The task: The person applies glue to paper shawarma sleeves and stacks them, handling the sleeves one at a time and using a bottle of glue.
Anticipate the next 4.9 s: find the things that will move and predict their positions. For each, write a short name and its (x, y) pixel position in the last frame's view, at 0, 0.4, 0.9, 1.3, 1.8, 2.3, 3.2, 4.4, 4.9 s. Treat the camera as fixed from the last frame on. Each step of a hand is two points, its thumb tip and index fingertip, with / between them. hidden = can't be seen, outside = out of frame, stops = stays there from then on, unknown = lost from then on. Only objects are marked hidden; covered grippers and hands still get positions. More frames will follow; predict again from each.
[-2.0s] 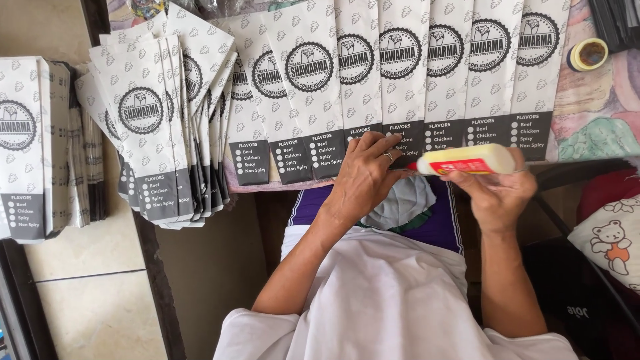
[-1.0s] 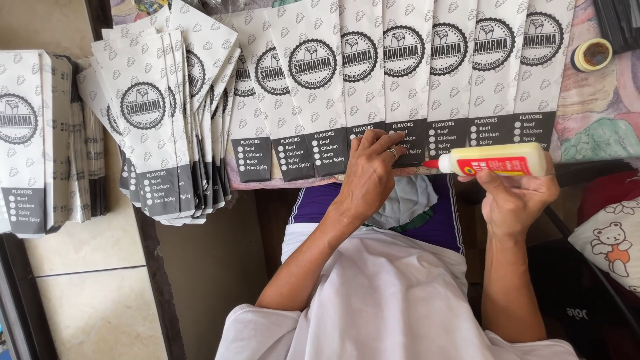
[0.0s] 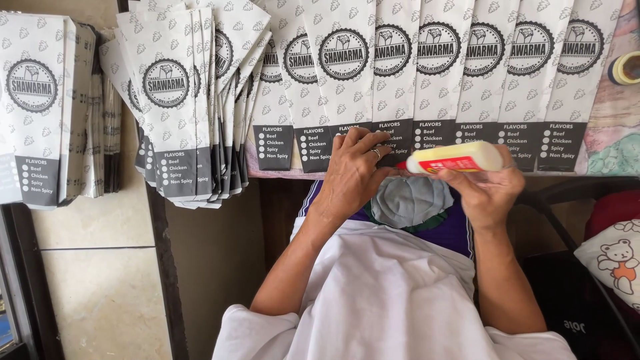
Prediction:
white glue bottle: (455, 159) (453, 162) (476, 161) (438, 152) (389, 159) (422, 161) (431, 154) (370, 159) (388, 157)
left hand: (392, 173)/(389, 153) (382, 159)/(391, 151) (369, 156)/(389, 149) (350, 160)/(352, 155) (348, 180)/(349, 157) (351, 167)/(350, 157) (314, 151)/(314, 147) (311, 170)/(311, 160) (290, 165)/(308, 157)
right hand: (437, 174)/(464, 157) (438, 170)/(459, 157) (463, 167)/(491, 151) (426, 163)/(446, 148) (382, 172)/(399, 154) (408, 174)/(433, 157) (421, 163)/(439, 146) (359, 174)/(379, 153) (380, 167)/(401, 145)

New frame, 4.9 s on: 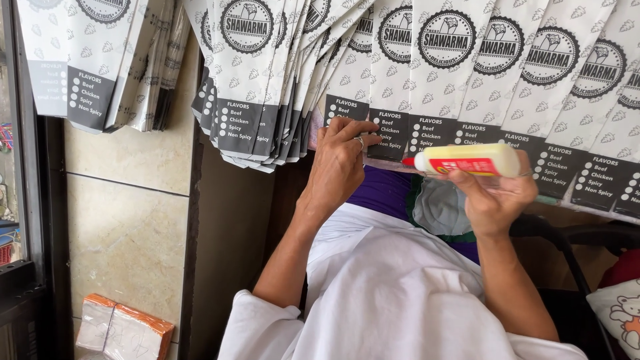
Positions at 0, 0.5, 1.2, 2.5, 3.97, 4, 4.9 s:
white glue bottle: (466, 161) (406, 138) (404, 139) (390, 138) (399, 146) (393, 143) outside
left hand: (357, 145)/(379, 141) (331, 147)/(329, 130) (333, 145)/(329, 128) (304, 140)/(324, 124) (306, 137)/(324, 127) (306, 137)/(324, 127) (518, 172)/(550, 154)
right hand: (454, 169)/(486, 151) (389, 156)/(416, 133) (390, 154)/(414, 133) (381, 145)/(403, 128) (392, 157)/(419, 135) (388, 155)/(414, 132) outside

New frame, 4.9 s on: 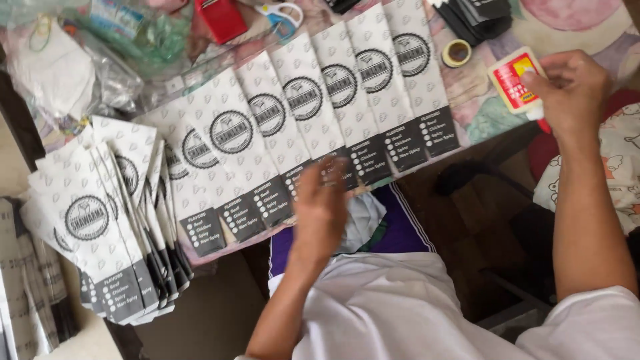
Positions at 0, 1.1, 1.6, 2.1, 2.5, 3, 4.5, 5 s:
paper shawarma sleeve: (418, 73) (429, 58) (423, 62) (423, 63) (418, 67) (419, 65) (415, 66) (421, 74)
left hand: (337, 182)/(341, 160) (433, 150)/(427, 151) (423, 147)/(419, 151) (422, 149)/(423, 144) (425, 147)/(421, 141) (416, 145)/(420, 143) (412, 152)/(422, 143) (393, 165)/(394, 153)
right hand: (524, 73)/(540, 65) (452, 140)/(450, 139) (447, 136)/(455, 136) (445, 127)/(458, 134) (446, 129)/(457, 135) (450, 123)/(458, 129) (439, 127)/(454, 126) (405, 161)/(404, 148)

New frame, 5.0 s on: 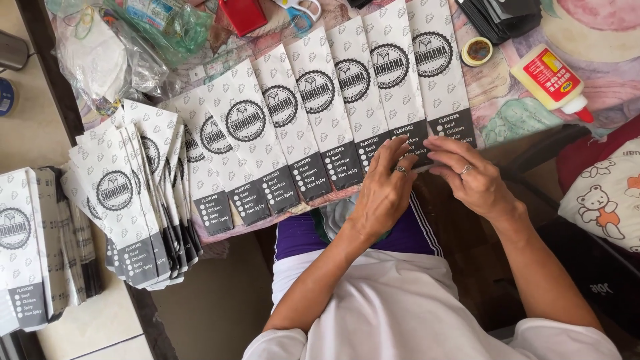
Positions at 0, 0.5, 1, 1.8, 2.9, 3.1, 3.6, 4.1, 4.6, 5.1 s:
paper shawarma sleeve: (394, 84) (396, 87) (397, 86) (404, 95) (400, 88) stops
left hand: (414, 170)/(415, 159) (415, 170)/(406, 172) (409, 164)/(405, 169) (426, 157)/(408, 154) (413, 162)/(405, 158) (408, 164)/(405, 159) (371, 180)/(372, 173) (374, 182)/(371, 180) (376, 174)/(372, 178) (373, 175)/(369, 174)
right hand: (426, 166)/(425, 153) (435, 163)/(433, 161) (427, 155)/(436, 157) (433, 144)/(444, 145) (427, 143)/(438, 140) (412, 153)/(434, 140) (402, 167)/(402, 157) (392, 176)/(390, 170) (391, 167)/(397, 171) (382, 164)/(393, 157)

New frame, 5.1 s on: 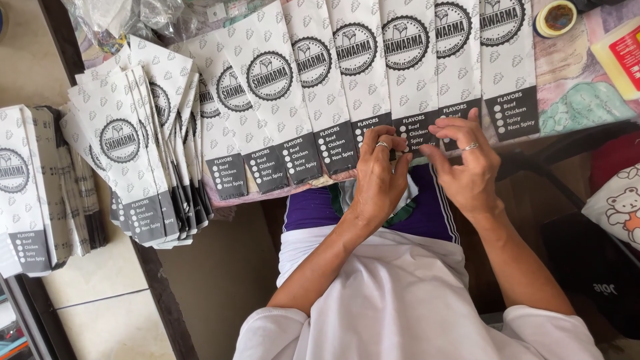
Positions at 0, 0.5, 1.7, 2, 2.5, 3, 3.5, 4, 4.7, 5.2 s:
left hand: (405, 154)/(402, 153) (421, 153)/(404, 152) (410, 152)/(404, 151) (422, 148)/(408, 152) (386, 167)/(385, 161) (368, 172)/(364, 168) (369, 164)/(364, 166) (369, 163)/(364, 159) (374, 161)/(362, 145) (385, 160)/(364, 142)
right hand: (421, 143)/(435, 137) (428, 140)/(434, 136) (427, 139)/(434, 135) (427, 139)/(432, 137) (417, 150)/(416, 141) (386, 168)/(385, 159) (387, 158)/(392, 160) (374, 154)/(392, 146) (389, 148)/(395, 146) (386, 149)/(393, 145)

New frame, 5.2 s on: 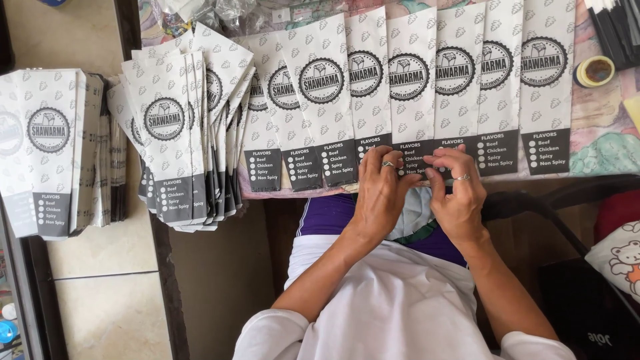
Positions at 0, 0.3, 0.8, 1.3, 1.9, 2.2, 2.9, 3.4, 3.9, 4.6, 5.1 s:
paper shawarma sleeve: (410, 95) (410, 96) (409, 94) (410, 94) (410, 93) (412, 91) (416, 82) stops
left hand: (419, 177)/(402, 157) (408, 178)/(402, 156) (396, 181)/(403, 165) (399, 171)/(404, 155) (403, 176)/(407, 162) (386, 188)/(394, 177) (368, 187)/(367, 182) (367, 180)/(363, 182) (368, 180)/(365, 180) (369, 172)/(367, 165) (364, 174)/(368, 163)
right hand: (426, 166)/(434, 163) (430, 164)/(434, 164) (433, 165)/(431, 162) (424, 168)/(427, 161) (423, 166)/(426, 160) (418, 168)/(414, 157) (386, 184)/(387, 178) (388, 174)/(393, 178) (381, 170)/(392, 162) (390, 170)/(392, 165) (392, 170)/(393, 165)

